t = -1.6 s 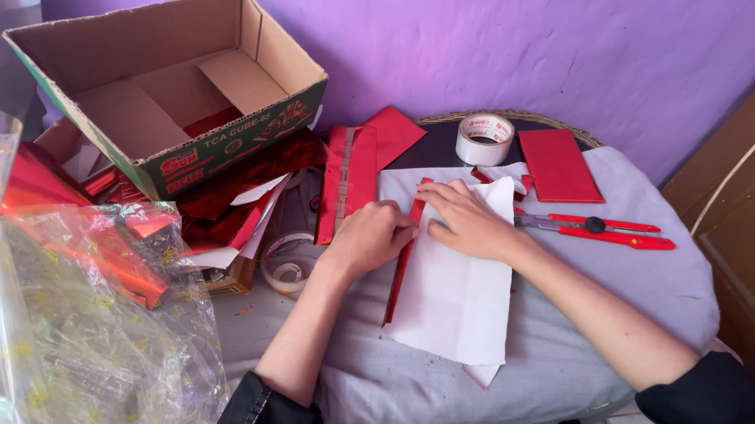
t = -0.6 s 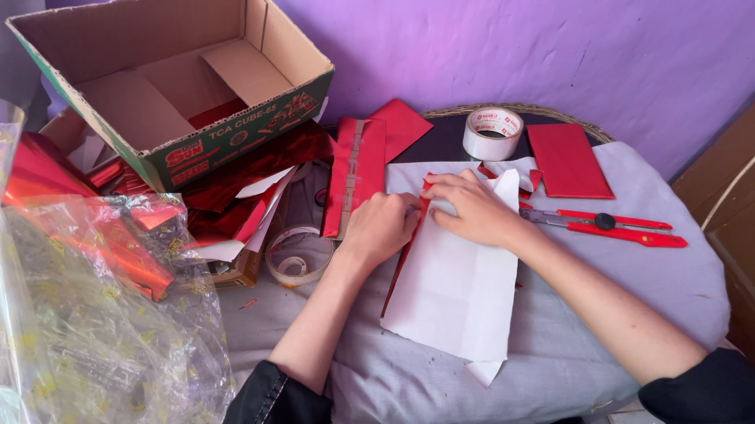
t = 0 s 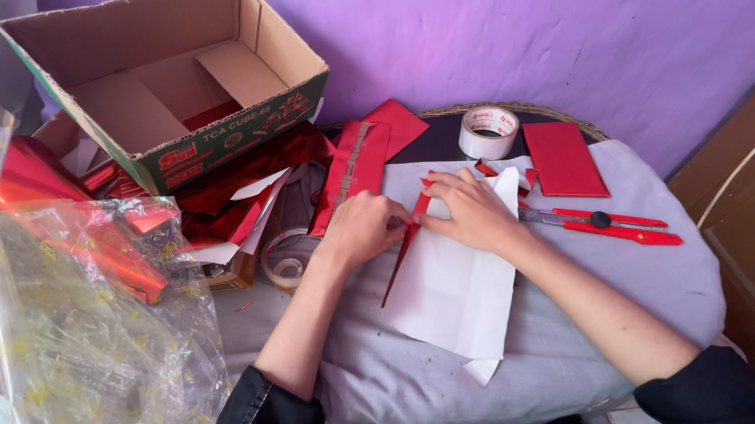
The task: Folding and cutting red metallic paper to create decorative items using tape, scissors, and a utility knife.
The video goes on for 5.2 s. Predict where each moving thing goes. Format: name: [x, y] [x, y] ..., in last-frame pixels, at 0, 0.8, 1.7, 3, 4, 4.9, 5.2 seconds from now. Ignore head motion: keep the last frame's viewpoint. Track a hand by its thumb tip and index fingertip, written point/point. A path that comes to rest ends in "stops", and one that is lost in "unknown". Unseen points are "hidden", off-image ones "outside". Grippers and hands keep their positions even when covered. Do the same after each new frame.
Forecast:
white-backed red metallic paper sheet: [454, 269] [455, 263] [456, 261] [459, 256] [478, 236] [508, 243] [537, 240]
red utility knife: [600, 224] [600, 224] [600, 224] [446, 191] [349, 263] [376, 273] [376, 254]
left hand: [399, 231]/[403, 225] [394, 250]/[398, 247] [394, 265]/[399, 255] [411, 210]/[411, 233] [354, 287]/[373, 265] [377, 301]/[391, 278] [393, 279]/[407, 262]
right hand: [418, 221]/[426, 196] [416, 228]/[431, 189] [427, 227]/[438, 182] [462, 156]/[463, 140] [416, 249]/[440, 221] [455, 270]/[447, 264] [468, 265]/[461, 258]

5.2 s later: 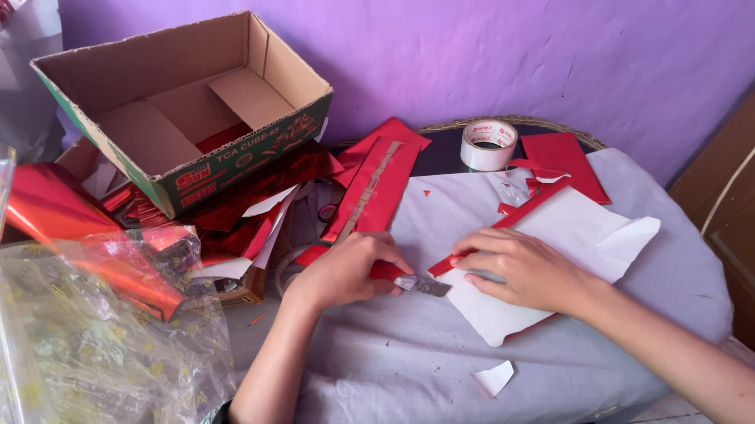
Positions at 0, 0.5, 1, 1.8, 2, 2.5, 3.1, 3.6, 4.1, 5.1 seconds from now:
white-backed red metallic paper sheet: [537, 251] [539, 263] [536, 263] [536, 263] [537, 263] [539, 263] stops
red utility knife: [377, 270] [378, 262] [377, 260] [377, 258] [378, 258] [381, 256] [386, 257] [390, 255] [374, 239] [368, 264]
left hand: [396, 294]/[409, 276] [395, 284]/[407, 269] [395, 280]/[406, 267] [394, 276]/[404, 262] [394, 275]/[404, 262] [399, 274]/[407, 260] [403, 273]/[411, 260] [406, 273]/[416, 259] [394, 244]/[400, 229] [386, 287]/[399, 269]
right hand: [470, 277]/[463, 271] [476, 275]/[448, 280] [473, 277]/[442, 280] [473, 275]/[441, 281] [476, 274]/[443, 281] [477, 272]/[441, 281] [479, 273]/[442, 281] [481, 274]/[444, 282] [484, 269]/[451, 278] [465, 253]/[465, 257]

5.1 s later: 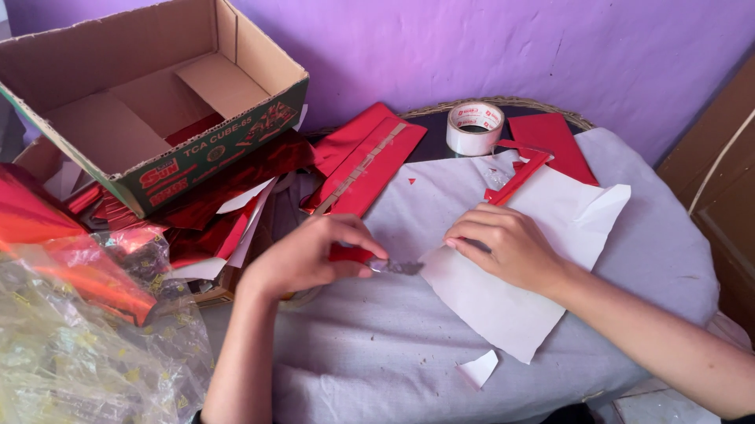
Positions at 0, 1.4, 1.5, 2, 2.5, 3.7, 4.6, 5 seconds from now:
white-backed red metallic paper sheet: [527, 253] [520, 251] [520, 250] [520, 251] [519, 252] [517, 253] stops
red utility knife: [348, 256] [377, 254] [378, 254] [378, 255] [388, 255] [392, 252] [362, 253] [368, 260]
left hand: [371, 277]/[384, 259] [398, 269]/[407, 256] [398, 270]/[407, 256] [397, 271]/[408, 257] [409, 270]/[416, 257] [409, 266]/[417, 254] [387, 269]/[396, 256] [392, 277]/[403, 263]
right hand: [452, 239]/[452, 244] [470, 299]/[446, 276] [471, 300]/[446, 277] [473, 305]/[445, 279] [474, 307]/[445, 283] [478, 313]/[446, 291] [478, 322]/[448, 298] [474, 289]/[454, 278]

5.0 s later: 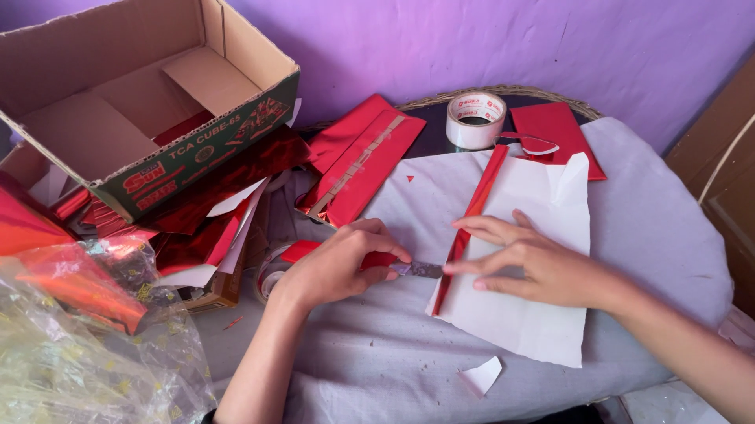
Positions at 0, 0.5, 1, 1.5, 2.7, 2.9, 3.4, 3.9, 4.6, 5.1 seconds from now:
red utility knife: [369, 260] [383, 258] [389, 254] [388, 255] [397, 254] [401, 252] [399, 248] [399, 246] [402, 244] [396, 239]
left hand: [394, 278]/[405, 263] [406, 272]/[413, 257] [412, 269]/[417, 250] [408, 268]/[413, 252] [417, 263]/[421, 248] [420, 260]/[424, 246] [420, 257]/[422, 243] [421, 253]/[422, 242] [424, 249]/[425, 239] [424, 245]/[425, 234]
right hand: [479, 289]/[457, 278] [463, 246]/[459, 247] [454, 258]/[464, 238] [447, 261]/[470, 198] [442, 275]/[472, 194] [443, 277]/[472, 194] [445, 281]/[472, 196] [446, 284]/[470, 197] [445, 289]/[467, 199] [446, 294]/[469, 197]

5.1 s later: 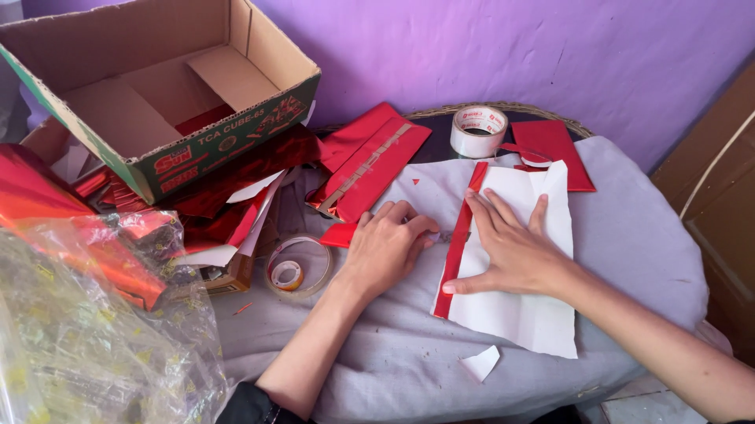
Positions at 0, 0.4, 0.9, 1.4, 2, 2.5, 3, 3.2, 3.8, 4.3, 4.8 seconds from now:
white-backed red metallic paper sheet: [511, 257] [514, 257] [513, 258] [512, 270] [510, 274] [507, 277] [505, 278] [506, 280] [505, 283] [508, 286] [504, 289]
right hand: [447, 292]/[472, 201] [447, 294]/[472, 205] [445, 300]/[471, 208] [456, 253]/[462, 218] [452, 264]/[461, 207] [447, 268]/[462, 205] [447, 273]/[462, 206] [448, 274]/[461, 206] [447, 284]/[455, 211] [444, 289]/[453, 213] [442, 296]/[449, 216]

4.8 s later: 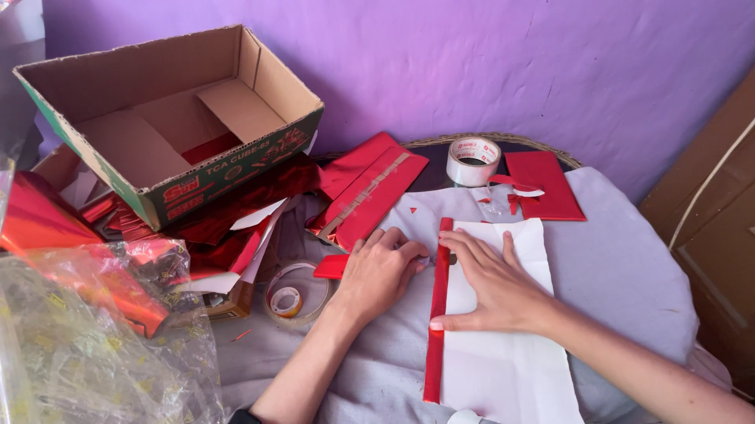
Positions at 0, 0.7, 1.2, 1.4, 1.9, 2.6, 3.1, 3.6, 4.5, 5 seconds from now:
white-backed red metallic paper sheet: [498, 320] [499, 319] [494, 321] [495, 322] [495, 319] [447, 315] [443, 176] [454, 174] [514, 156] [516, 158]
red utility knife: [394, 264] [392, 260] [390, 259] [394, 258] [350, 258] [351, 252] [332, 262] [339, 252] [403, 240] [403, 240]
folded red paper packet with tape strip: [367, 197] [367, 197] [367, 197] [367, 197] [367, 197] [367, 197] [367, 197] [367, 197] [367, 194] [373, 174]
left hand: [422, 267]/[421, 258] [418, 264]/[417, 256] [416, 265]/[415, 257] [420, 261]/[418, 254] [390, 248]/[388, 243] [354, 236]/[341, 228] [309, 265]/[301, 249] [330, 275]/[326, 249] [353, 240]/[334, 239] [331, 233]/[317, 220]
right hand: [436, 326]/[442, 245] [445, 284]/[445, 233] [438, 294]/[443, 235] [438, 296]/[441, 234] [462, 267]/[456, 253] [450, 253]/[442, 236] [522, 175]/[533, 157] [510, 181]/[500, 166] [545, 160]/[549, 131] [534, 168]/[534, 139]

